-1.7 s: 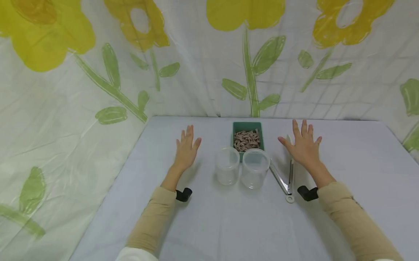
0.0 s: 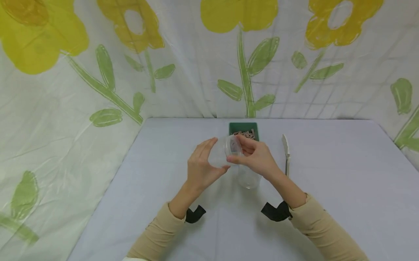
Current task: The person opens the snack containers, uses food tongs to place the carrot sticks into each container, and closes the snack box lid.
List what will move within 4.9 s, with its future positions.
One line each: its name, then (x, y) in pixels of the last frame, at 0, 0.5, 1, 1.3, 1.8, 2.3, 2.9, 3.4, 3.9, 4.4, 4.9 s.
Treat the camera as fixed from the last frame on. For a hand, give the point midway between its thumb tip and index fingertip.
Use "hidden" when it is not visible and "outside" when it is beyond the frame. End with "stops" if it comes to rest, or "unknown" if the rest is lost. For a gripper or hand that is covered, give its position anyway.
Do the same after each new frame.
clear plastic jar: (219, 154) (223, 167) (227, 166) (227, 167) (228, 163) (227, 172) (221, 164) (224, 167) stops
round clear plastic lid: (233, 149) (237, 160) (234, 156) (232, 157) (234, 153) (234, 167) (245, 175) (233, 201) (226, 203) (224, 207) (226, 207)
left hand: (220, 152) (225, 165) (227, 167) (225, 170) (227, 162) (225, 178) (218, 164) (220, 167) (221, 169) stops
right hand: (231, 146) (231, 158) (231, 154) (234, 151) (231, 150) (230, 163) (238, 173) (224, 200) (219, 203) (220, 209) (228, 204)

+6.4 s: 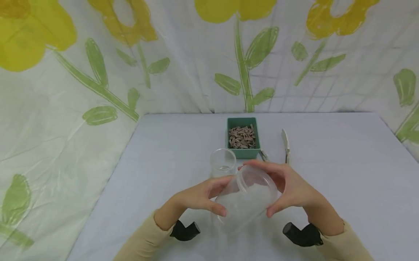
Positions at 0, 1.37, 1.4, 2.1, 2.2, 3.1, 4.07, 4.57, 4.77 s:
clear plastic jar: (240, 203) (229, 180) (229, 178) (240, 212) (245, 208) (256, 171) stops
round clear plastic lid: (257, 186) (241, 161) (241, 160) (263, 177) (267, 172) (280, 192) (260, 207) stops
left hand: (235, 193) (227, 180) (226, 177) (233, 208) (239, 209) (252, 173) (245, 179) (226, 192) (209, 183)
right hand: (252, 184) (250, 159) (250, 158) (258, 173) (267, 167) (275, 191) (258, 207) (263, 201) (284, 179)

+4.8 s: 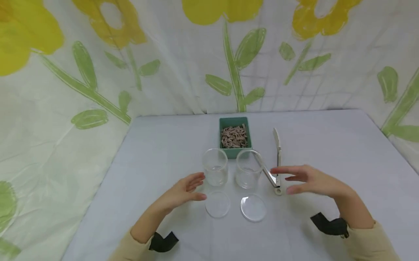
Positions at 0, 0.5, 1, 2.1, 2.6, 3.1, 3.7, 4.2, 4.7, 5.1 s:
clear plastic jar: (215, 167) (215, 167) (215, 167) (204, 160) (207, 162) (207, 162) (205, 155) (207, 148) (206, 143) (211, 138)
metal tongs with white tips: (272, 166) (273, 168) (275, 151) (266, 126) (262, 124) (256, 128) (253, 129) (258, 127) (266, 123) (269, 123)
bunch of brownish carrot sticks: hidden hidden hidden hidden hidden hidden (230, 134) (228, 133) (230, 126) (233, 121)
left hand: (202, 183) (201, 175) (208, 169) (201, 162) (202, 163) (202, 163) (200, 157) (202, 149) (203, 144) (208, 138)
right hand: (275, 176) (273, 157) (275, 157) (267, 127) (253, 125) (248, 133) (248, 134) (252, 132) (259, 125) (267, 129)

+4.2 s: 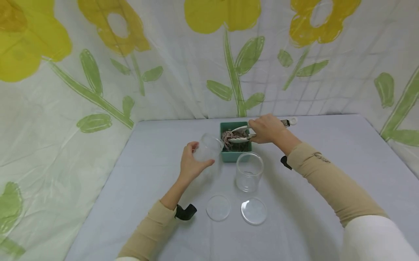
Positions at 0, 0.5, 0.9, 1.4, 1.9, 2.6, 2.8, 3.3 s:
clear plastic jar: (208, 149) (208, 144) (213, 139) (216, 137) (217, 137) (215, 140) (219, 143) hidden
metal tongs with white tips: (257, 130) (266, 127) (269, 127) (265, 128) (260, 131) (256, 133) (254, 135) hidden
bunch of brownish carrot sticks: (228, 137) (231, 130) (233, 125) (229, 122) (223, 129) (221, 135) (222, 141) hidden
left hand: (203, 153) (204, 148) (209, 142) (211, 141) (212, 140) (212, 142) (216, 143) unknown
right hand: (252, 136) (259, 129) (267, 133) (262, 134) (259, 138) (257, 135) (251, 138) unknown

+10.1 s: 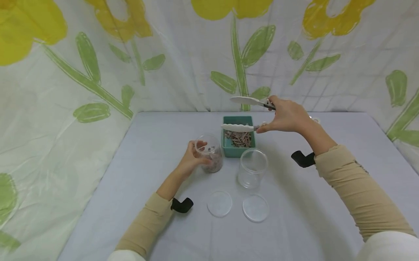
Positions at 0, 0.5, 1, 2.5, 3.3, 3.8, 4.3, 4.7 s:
metal tongs with white tips: (264, 117) (271, 121) (259, 125) (264, 120) (294, 142) (290, 142) (287, 123) (265, 119)
bunch of brownish carrot sticks: hidden hidden hidden (235, 123) (254, 145) (253, 152) (247, 164) (247, 165)
left hand: (204, 152) (206, 144) (248, 165) (247, 158) (248, 158) (250, 162) (247, 163) (246, 164)
right hand: (260, 114) (264, 120) (251, 128) (259, 125) (295, 146) (285, 147) (281, 130) (261, 124)

